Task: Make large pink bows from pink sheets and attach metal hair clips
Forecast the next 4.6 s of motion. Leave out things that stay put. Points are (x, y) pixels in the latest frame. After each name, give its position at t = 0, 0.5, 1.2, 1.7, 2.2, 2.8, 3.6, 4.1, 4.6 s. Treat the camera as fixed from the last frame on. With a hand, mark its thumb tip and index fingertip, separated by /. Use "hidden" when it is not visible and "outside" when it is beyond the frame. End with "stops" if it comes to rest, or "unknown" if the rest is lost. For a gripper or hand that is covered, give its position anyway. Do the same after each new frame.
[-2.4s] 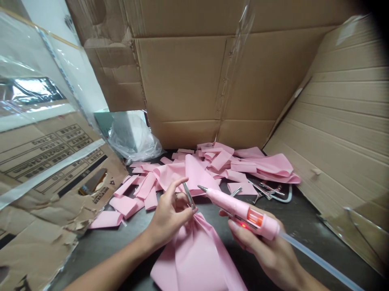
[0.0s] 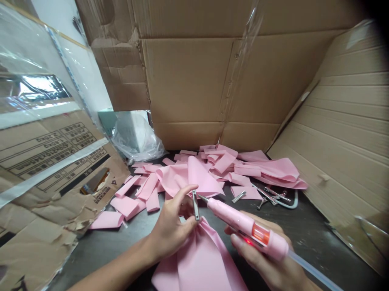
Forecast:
pink hot glue gun: (247, 228) (247, 235) (248, 236) (246, 235) stops
metal hair clip: (196, 205) (198, 210) stops
left hand: (199, 217)/(198, 187) (195, 220)/(201, 191) (197, 224)/(202, 194) stops

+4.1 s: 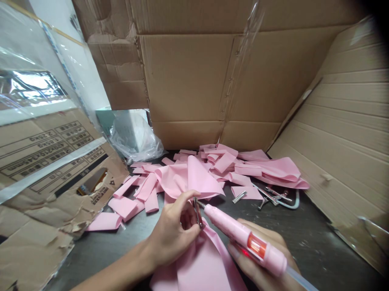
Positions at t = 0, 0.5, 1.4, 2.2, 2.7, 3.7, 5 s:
right hand: (233, 243)/(234, 253) (235, 242)/(235, 252) (232, 243)/(231, 253) (231, 244)/(235, 259) (233, 245)/(236, 259) (234, 247)/(232, 256) (235, 248)/(246, 270)

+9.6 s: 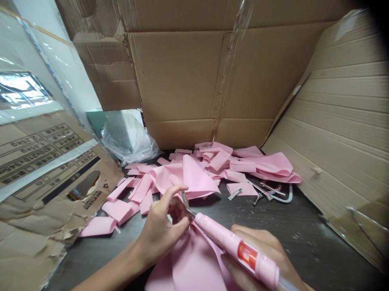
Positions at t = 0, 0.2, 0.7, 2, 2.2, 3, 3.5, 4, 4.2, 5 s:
pink hot glue gun: (236, 248) (236, 246) (236, 248) (236, 249) (236, 249) (235, 217) (266, 214) (297, 244) stops
metal hair clip: (187, 206) (187, 205) (186, 205) (184, 204) (185, 203) (185, 204) (188, 210) (195, 220) (200, 228) (218, 220)
left hand: (187, 215)/(188, 189) (187, 215)/(188, 189) (186, 215)/(188, 189) (185, 213)/(186, 187) (185, 213)/(186, 187) (187, 213)/(187, 187) (197, 228)/(191, 188) (202, 241)/(199, 198) (209, 252)/(206, 203) (180, 205)/(180, 191)
right hand: (229, 253)/(244, 273) (229, 253)/(245, 273) (228, 254)/(248, 269) (229, 256)/(244, 272) (230, 256)/(245, 272) (231, 222)/(237, 232) (271, 223)/(261, 205) (257, 232)/(242, 218) (204, 239)/(197, 235) (219, 227)/(216, 228)

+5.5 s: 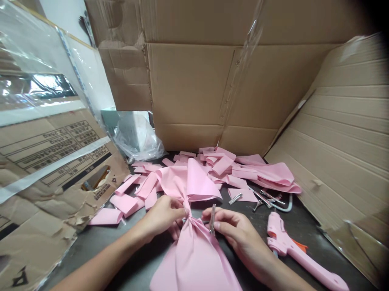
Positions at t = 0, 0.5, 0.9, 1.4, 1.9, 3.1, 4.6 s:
metal hair clip: (212, 220) (213, 221) (213, 227) (212, 230) stops
large pink bow: (187, 210) (196, 217) (201, 221) (205, 225) (205, 225) (207, 228) (207, 229)
left hand: (191, 212)/(186, 218) (196, 215)/(192, 206) (205, 224)/(197, 213) (210, 230)/(201, 218) (212, 232)/(201, 217) (218, 240)/(201, 218) (222, 243)/(201, 224)
right hand: (213, 225)/(216, 229) (213, 226)/(213, 230) (212, 233)/(215, 237) (215, 238)/(217, 240) stops

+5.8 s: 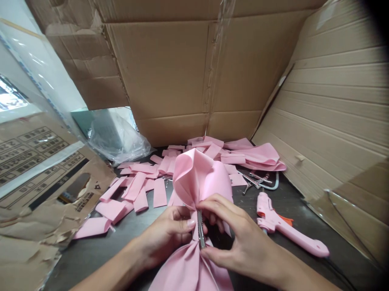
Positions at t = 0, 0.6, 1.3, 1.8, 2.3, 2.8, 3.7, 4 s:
metal hair clip: (201, 229) (200, 231) (201, 233) (207, 235) (210, 258) (198, 249) (208, 260) (210, 257)
large pink bow: (196, 227) (197, 228) (198, 230) (199, 233) (204, 248) (194, 234) (202, 252) (204, 250)
left hand: (199, 223)/(207, 216) (201, 222)/(210, 224) (202, 221)/(209, 221) (204, 231)/(205, 230) (213, 247)/(207, 249) (205, 243)/(210, 240) (205, 252)/(213, 251) (205, 250)/(213, 250)
right hand: (207, 247)/(194, 211) (209, 244)/(195, 221) (204, 257)/(195, 218) (204, 233)/(209, 225) (204, 247)/(211, 236) (215, 251)/(209, 256) (219, 243)/(198, 240) (221, 241)/(199, 229)

